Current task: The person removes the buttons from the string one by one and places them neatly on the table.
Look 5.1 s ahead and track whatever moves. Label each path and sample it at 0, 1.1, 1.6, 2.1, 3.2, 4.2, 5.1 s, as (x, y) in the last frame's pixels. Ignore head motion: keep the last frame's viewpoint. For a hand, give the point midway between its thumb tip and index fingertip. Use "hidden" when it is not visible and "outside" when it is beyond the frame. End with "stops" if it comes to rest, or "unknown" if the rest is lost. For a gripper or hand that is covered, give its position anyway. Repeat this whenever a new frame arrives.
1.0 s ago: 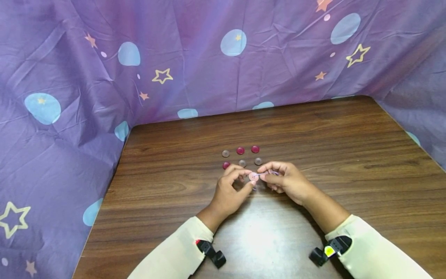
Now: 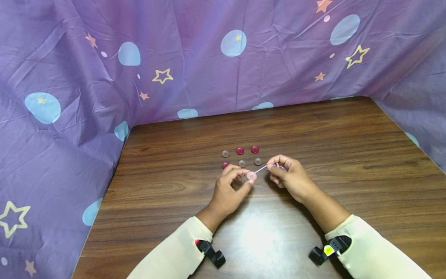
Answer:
light pink button: (252, 176) (247, 173) (241, 170) (240, 170) (239, 171) (241, 175) (243, 176)
thin purple string: (265, 167) (270, 162) (274, 158) (274, 157) (272, 158) (277, 156) (284, 154)
left hand: (258, 176) (254, 173) (248, 171) (246, 171) (246, 172) (249, 175) (249, 175)
right hand: (273, 167) (280, 161) (285, 158) (285, 158) (282, 160) (288, 156) (296, 151)

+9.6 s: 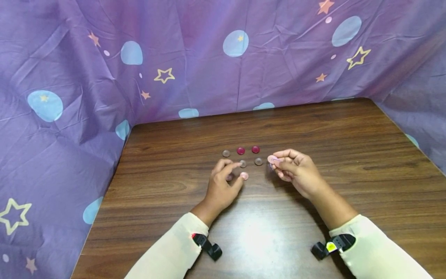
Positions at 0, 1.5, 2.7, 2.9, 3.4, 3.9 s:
light pink button: (272, 159) (259, 173) stops
thin purple string: (277, 161) (267, 172) (267, 170) (267, 169) (268, 167) (271, 162)
left hand: (250, 169) (264, 173) stops
right hand: (278, 159) (265, 173) (268, 171) (269, 171) (273, 168) (280, 161)

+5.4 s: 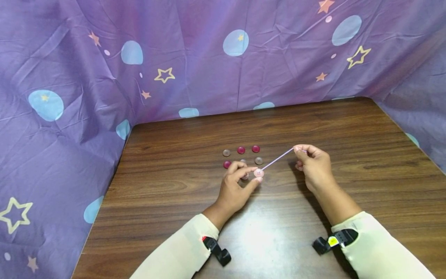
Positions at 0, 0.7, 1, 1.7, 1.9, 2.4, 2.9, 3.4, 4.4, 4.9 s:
thin purple string: (282, 156) (295, 156) stops
right hand: (297, 148) (306, 145) stops

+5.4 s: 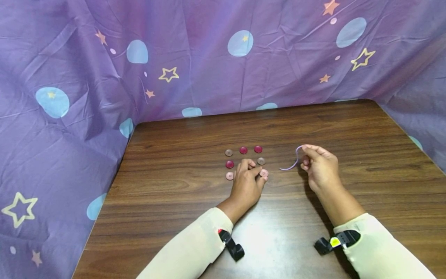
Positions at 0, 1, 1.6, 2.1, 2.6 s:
left hand: (270, 172) (270, 171) (268, 169) (260, 169) (247, 168)

